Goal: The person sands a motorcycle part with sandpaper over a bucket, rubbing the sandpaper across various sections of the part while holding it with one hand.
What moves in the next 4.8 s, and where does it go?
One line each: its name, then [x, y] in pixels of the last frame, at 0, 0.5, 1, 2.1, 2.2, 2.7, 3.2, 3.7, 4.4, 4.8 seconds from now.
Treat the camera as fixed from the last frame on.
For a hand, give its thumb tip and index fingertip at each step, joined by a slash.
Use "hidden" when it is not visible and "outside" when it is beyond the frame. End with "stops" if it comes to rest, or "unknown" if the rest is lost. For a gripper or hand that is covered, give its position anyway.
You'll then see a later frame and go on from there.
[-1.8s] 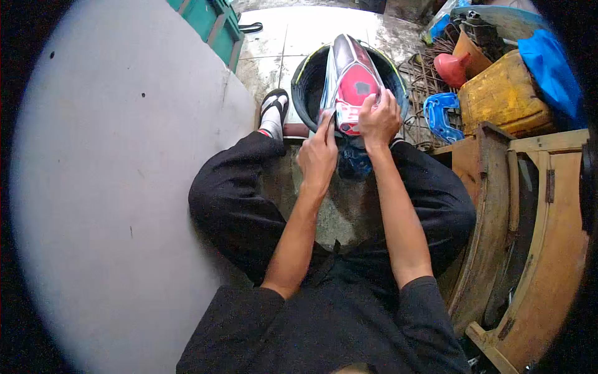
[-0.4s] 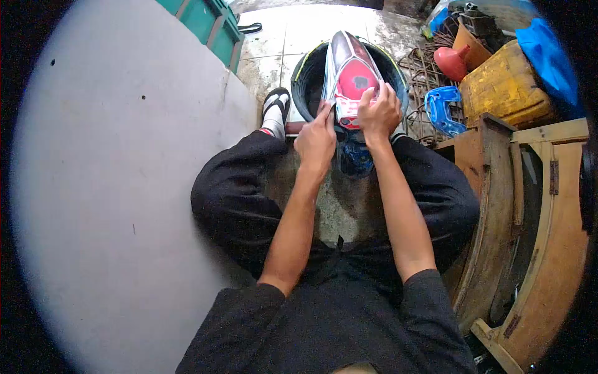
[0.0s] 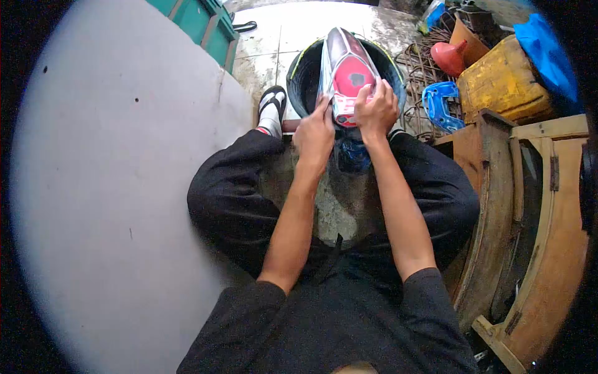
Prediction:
folded brown sandpaper: [323, 99] [325, 91] [323, 99] [325, 77] [324, 86] [325, 90] [328, 75] [327, 70] [328, 82] [325, 90]
left hand: [330, 107]/[326, 99] [328, 99]/[327, 91] [327, 108]/[325, 98] [329, 83]/[327, 78] [327, 91]/[327, 84] [332, 96]/[328, 91] [333, 80]/[331, 74] [330, 71]/[329, 72] [331, 88]/[330, 86] [330, 96]/[330, 90]

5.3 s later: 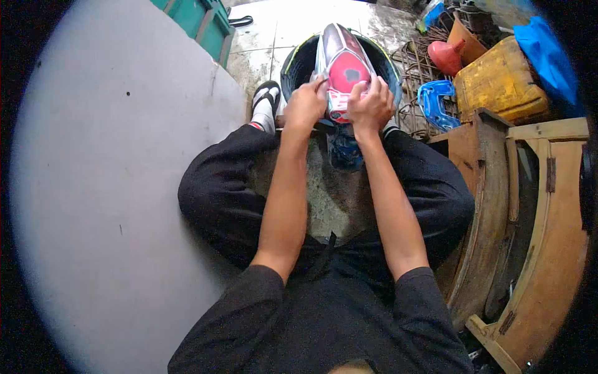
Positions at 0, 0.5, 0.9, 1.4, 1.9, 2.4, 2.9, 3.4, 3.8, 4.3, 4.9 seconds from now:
folded brown sandpaper: [320, 79] [317, 83] [316, 99] [314, 99] [315, 99] [316, 94] [314, 93] [315, 106] [316, 104] [316, 109] [315, 102]
left hand: [324, 86]/[322, 80] [322, 90]/[320, 84] [323, 110]/[318, 99] [320, 110]/[315, 100] [323, 109]/[318, 98] [322, 105]/[315, 90] [321, 105]/[314, 92] [324, 115]/[316, 100] [325, 113]/[319, 99] [326, 121]/[319, 105] [326, 112]/[317, 99]

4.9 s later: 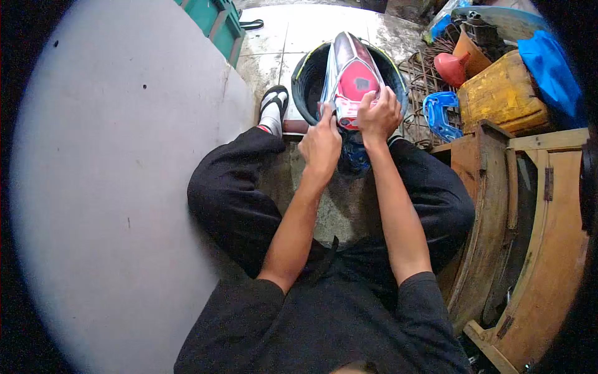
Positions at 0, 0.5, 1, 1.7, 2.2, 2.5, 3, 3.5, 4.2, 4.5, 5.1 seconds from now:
folded brown sandpaper: [326, 108] [323, 104] [321, 106] [318, 114] [323, 111] [328, 114] [329, 112] [330, 121] [330, 125] [330, 118] [329, 124]
left hand: [336, 119]/[328, 105] [331, 117]/[323, 101] [329, 115]/[321, 104] [329, 126]/[317, 110] [332, 131]/[321, 105] [334, 136]/[327, 107] [337, 131]/[328, 105] [329, 132]/[331, 117] [335, 144]/[328, 117] [336, 136]/[328, 111] [336, 142]/[327, 115]

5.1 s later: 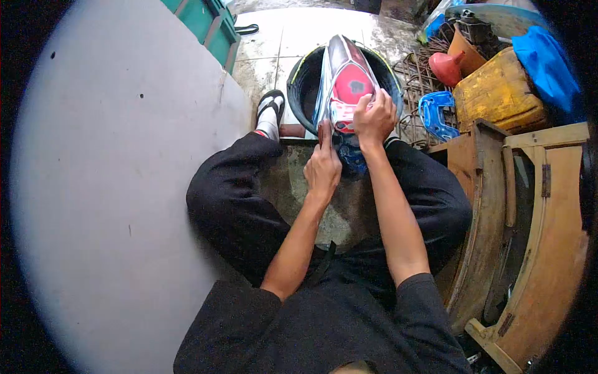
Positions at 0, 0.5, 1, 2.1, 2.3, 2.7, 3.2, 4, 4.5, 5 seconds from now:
left hand: [332, 146]/[323, 119] [331, 136]/[321, 113] [330, 130]/[325, 112] stops

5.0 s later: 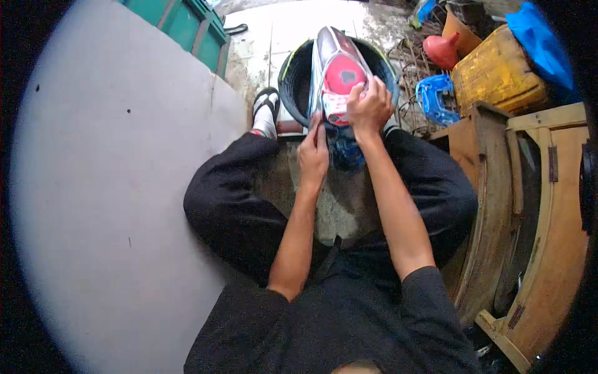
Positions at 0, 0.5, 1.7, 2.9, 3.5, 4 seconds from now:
left hand: [322, 126]/[317, 113] [322, 131]/[318, 117] [323, 124]/[318, 110] [298, 120]/[309, 140] [300, 120]/[304, 110] [304, 117]/[304, 106]

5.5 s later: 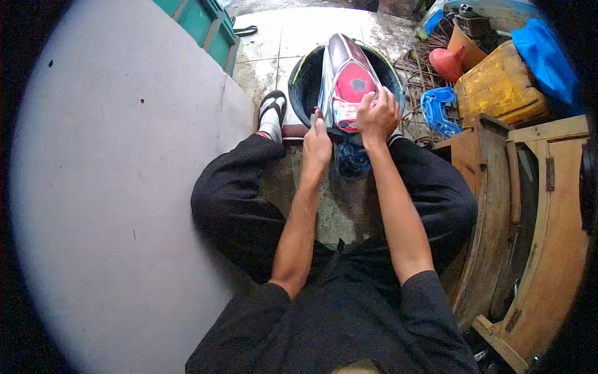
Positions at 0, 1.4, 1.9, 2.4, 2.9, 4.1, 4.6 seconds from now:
left hand: [319, 121]/[319, 122] [325, 121]/[320, 120] [330, 124]/[321, 119] [328, 123]/[315, 116] [324, 122]/[316, 117] [325, 124]/[320, 115] [326, 130]/[319, 119]

